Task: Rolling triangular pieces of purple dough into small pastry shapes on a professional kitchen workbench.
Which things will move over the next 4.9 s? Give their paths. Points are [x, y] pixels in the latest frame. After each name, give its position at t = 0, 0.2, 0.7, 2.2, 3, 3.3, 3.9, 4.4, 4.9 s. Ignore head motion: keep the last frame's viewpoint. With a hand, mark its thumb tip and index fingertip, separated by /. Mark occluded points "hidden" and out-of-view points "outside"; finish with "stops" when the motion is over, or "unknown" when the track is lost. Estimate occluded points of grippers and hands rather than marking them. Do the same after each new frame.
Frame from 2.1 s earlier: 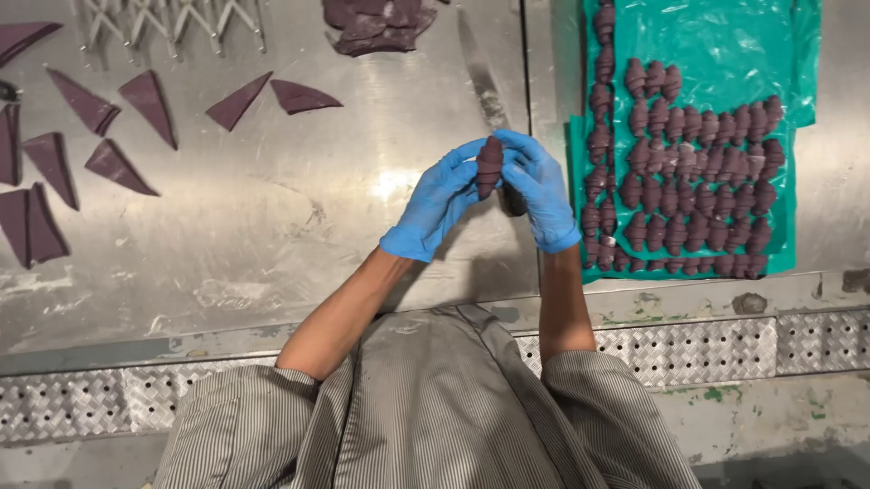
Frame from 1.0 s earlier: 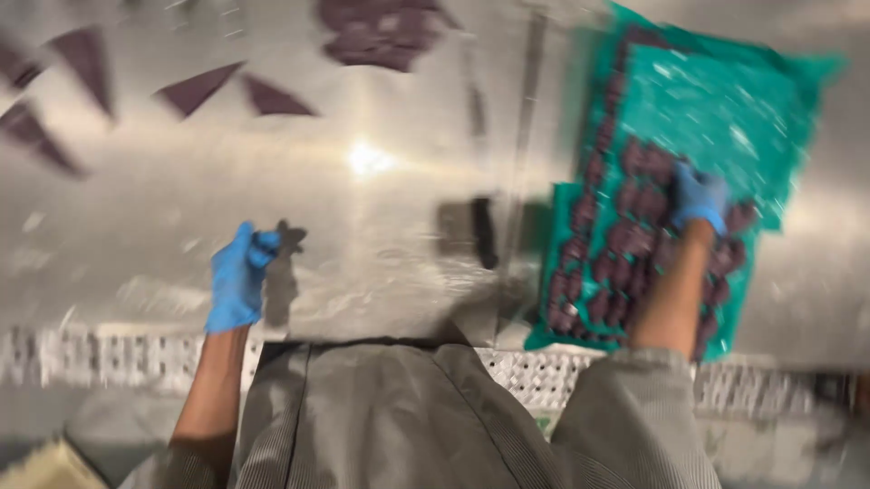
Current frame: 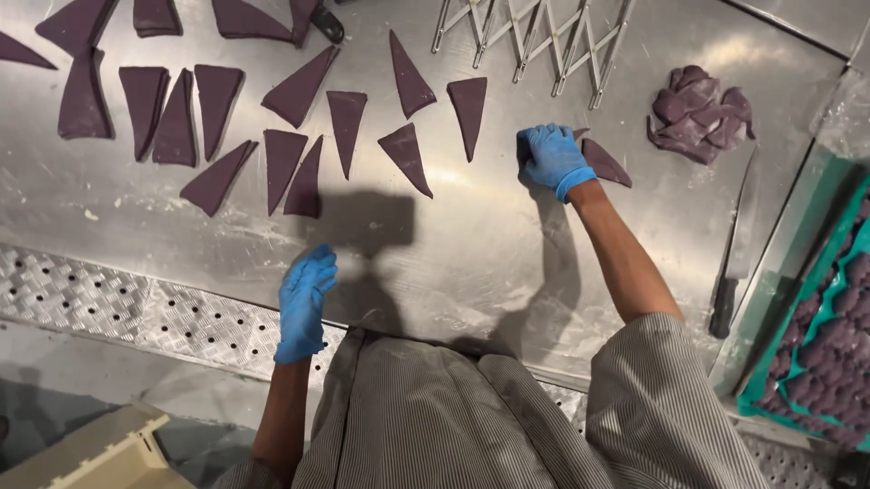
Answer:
purple dough piece: [551, 139] [545, 137] [528, 158] [447, 234] [449, 223] stops
left hand: [313, 263]/[322, 248] [321, 261]/[326, 246] [407, 249]/[422, 242] [436, 272]/[431, 260] [465, 304]/[454, 257] [468, 311]/[459, 261] [433, 270]/[431, 244] [422, 261]/[433, 250] [443, 258]/[448, 249]
right hand: [530, 160]/[524, 138] [525, 166]/[522, 152] [514, 172]/[515, 155] [449, 213]/[443, 211] [456, 196]/[450, 195] [464, 171]/[456, 172] [462, 264]/[466, 242] [460, 271]/[461, 261] [456, 259]/[459, 253]

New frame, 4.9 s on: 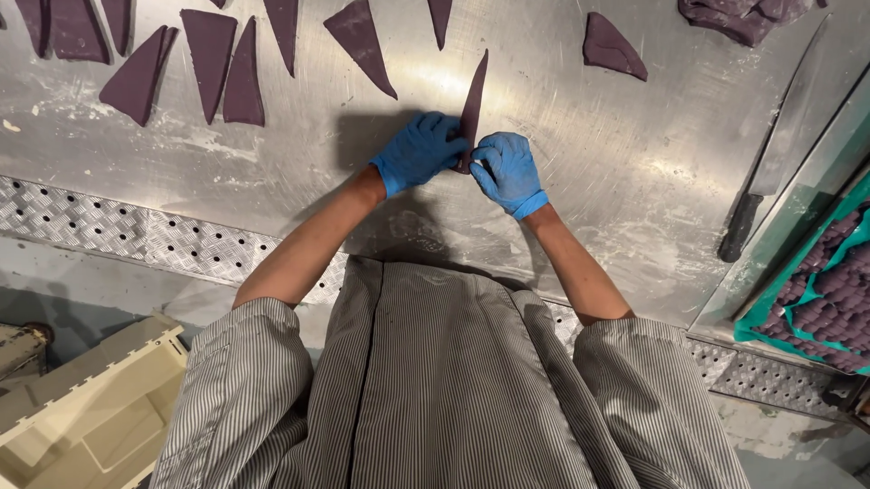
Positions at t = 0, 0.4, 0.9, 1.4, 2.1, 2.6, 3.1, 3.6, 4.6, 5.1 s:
purple dough piece: [470, 122] [467, 120] [466, 118] [467, 112] [466, 119] [465, 112] [469, 104] [574, 157] outside outside
left hand: [455, 163]/[461, 152] [440, 167]/[440, 152] [454, 161]/[444, 151] [455, 167]/[450, 151] [450, 154]/[451, 143] [460, 147]/[463, 122] [467, 117]/[488, 94] [519, 112]/[537, 114] [782, 414]/[784, 393] [850, 416]/[844, 408]
right hand: [471, 165]/[475, 158] [475, 173]/[478, 161] [462, 162]/[473, 157] [461, 161]/[466, 151] [461, 160]/[467, 142] [462, 147]/[467, 135] [467, 129]/[476, 117] [545, 133]/[575, 83] [779, 421]/[811, 401] [850, 432]/outside

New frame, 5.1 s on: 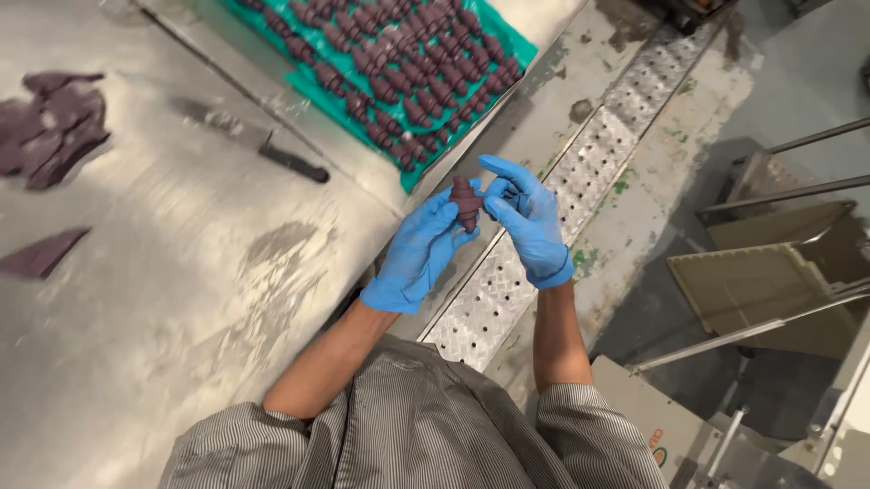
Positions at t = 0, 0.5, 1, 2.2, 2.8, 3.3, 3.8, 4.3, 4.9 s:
purple dough piece: [466, 204] [543, 28] outside outside stops
purple dough piece: outside outside outside outside hidden hidden [257, 328] [264, 312] [343, 237]
left hand: [450, 208]/[469, 189] [502, 103]/[505, 91] [433, 39]/[442, 33] [170, 266]/[167, 258] unknown
right hand: [487, 203]/[487, 163] [534, 87]/[528, 55] [462, 39]/[444, 44] [704, 39]/[700, 45] [671, 219]/[667, 218] [381, 330]/[358, 304] [292, 365]/[278, 337] [250, 349]/[246, 341] [312, 255]/[306, 259]

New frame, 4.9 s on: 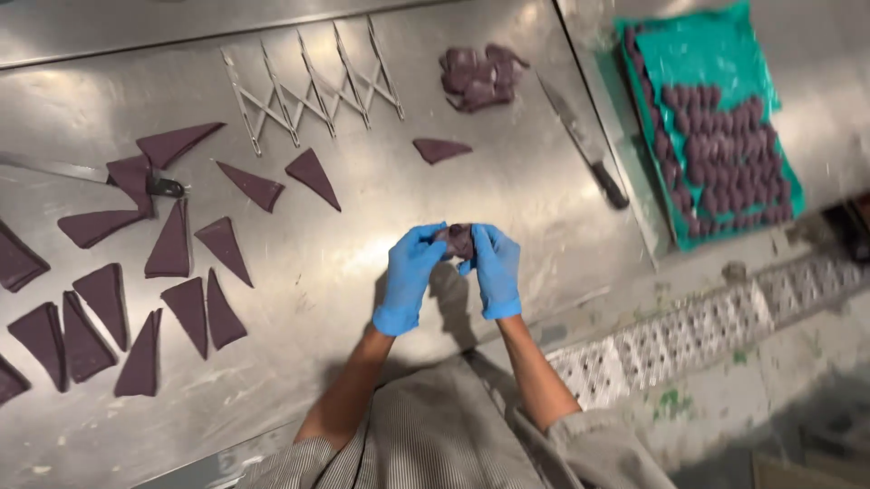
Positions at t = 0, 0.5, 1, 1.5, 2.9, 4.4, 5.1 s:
purple dough piece: [454, 240] [410, 252] [340, 272] [378, 249] [397, 262] [390, 260] [389, 260]
purple dough piece: [465, 242] [447, 233] [549, 125] [443, 168] stops
left hand: [442, 236]/[444, 221] [392, 257]/[396, 242] [321, 275]/[318, 257] [359, 264]/[367, 250] [435, 314]/[393, 285] [371, 305]/[373, 295] [372, 297]/[365, 287]
right hand: [478, 223]/[464, 226] [459, 228]/[451, 227] [564, 120]/[561, 123] [403, 238]/[386, 260] [362, 247]/[360, 249] [403, 283]/[395, 278] [393, 280]/[389, 272]

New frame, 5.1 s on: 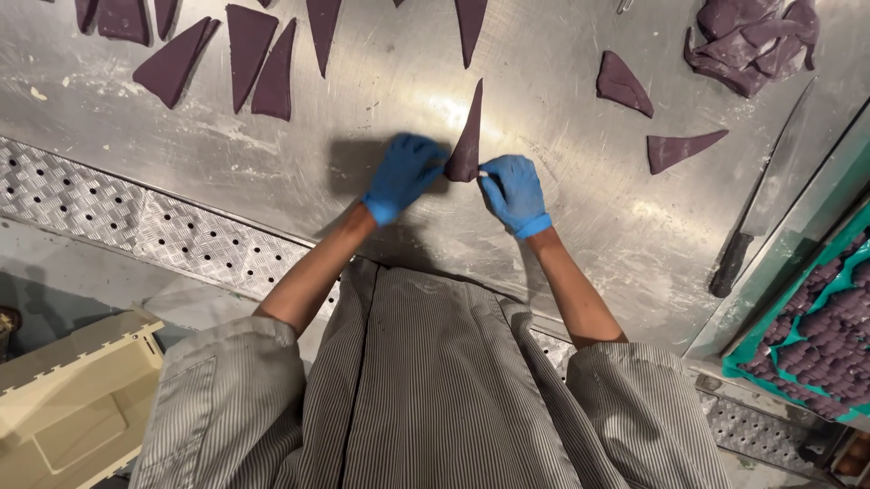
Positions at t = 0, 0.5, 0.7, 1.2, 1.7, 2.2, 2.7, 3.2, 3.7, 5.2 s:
purple dough piece: [466, 141] [467, 139] [467, 134] [470, 131] [468, 132] [472, 132] [474, 125] [485, 100] [513, 105] [727, 265]
left hand: [442, 173]/[444, 157] [452, 177]/[443, 167] [455, 170]/[444, 162] [455, 171]/[453, 161] [461, 168]/[457, 154] [471, 159]/[469, 139] [478, 139]/[480, 110] [472, 103]/[480, 94] [501, 109]/[515, 102] [630, 195]/[608, 204]
right hand: [479, 178]/[482, 167] [463, 184]/[476, 169] [463, 174]/[477, 169] [465, 175]/[473, 167] [466, 167]/[473, 156] [469, 159]/[478, 145] [472, 142]/[481, 122] [490, 113]/[509, 70] [521, 116]/[537, 69] [707, 258]/[698, 252]

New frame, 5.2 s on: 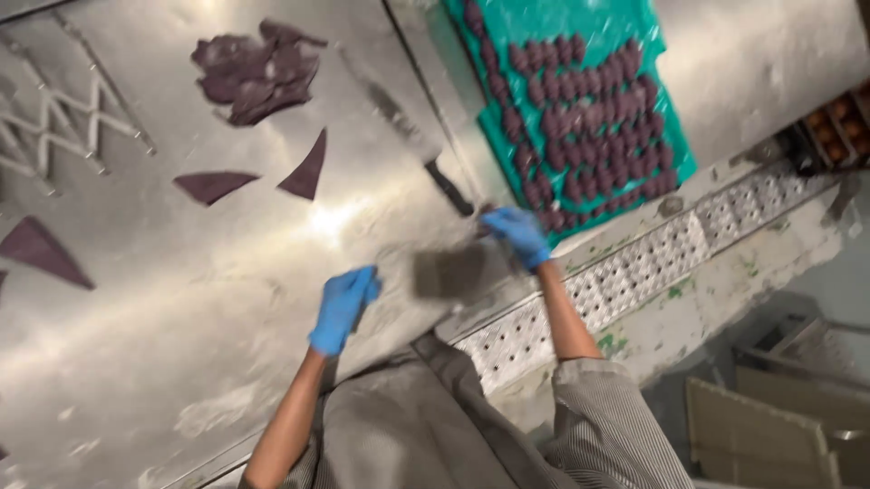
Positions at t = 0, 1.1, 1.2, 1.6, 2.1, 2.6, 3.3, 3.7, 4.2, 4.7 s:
purple dough piece: [487, 221] [597, 42] [597, 42] [597, 42] hidden hidden hidden hidden hidden hidden
purple dough piece: [307, 170] [352, 185] [347, 181] [273, 296] [235, 380] [228, 372] [215, 359] [210, 376] stops
left hand: [366, 273]/[375, 284] [340, 206]/[332, 205] [344, 198]/[334, 208] [272, 300]/[280, 298] [257, 384]/[257, 387] [298, 403]/[253, 381] [298, 398]/[252, 378] [250, 411]/[219, 395] [224, 402]/[220, 395] [231, 390]/[222, 368]
right hand: [489, 218]/[485, 218] [557, 158]/[555, 164] [507, 190]/[504, 191] [293, 273]/[282, 284] [220, 366]/[216, 368] [227, 351]/[224, 353] [183, 304]/[183, 309] [234, 366]/[227, 343] [264, 385]/[255, 372] [246, 385]/[235, 369]

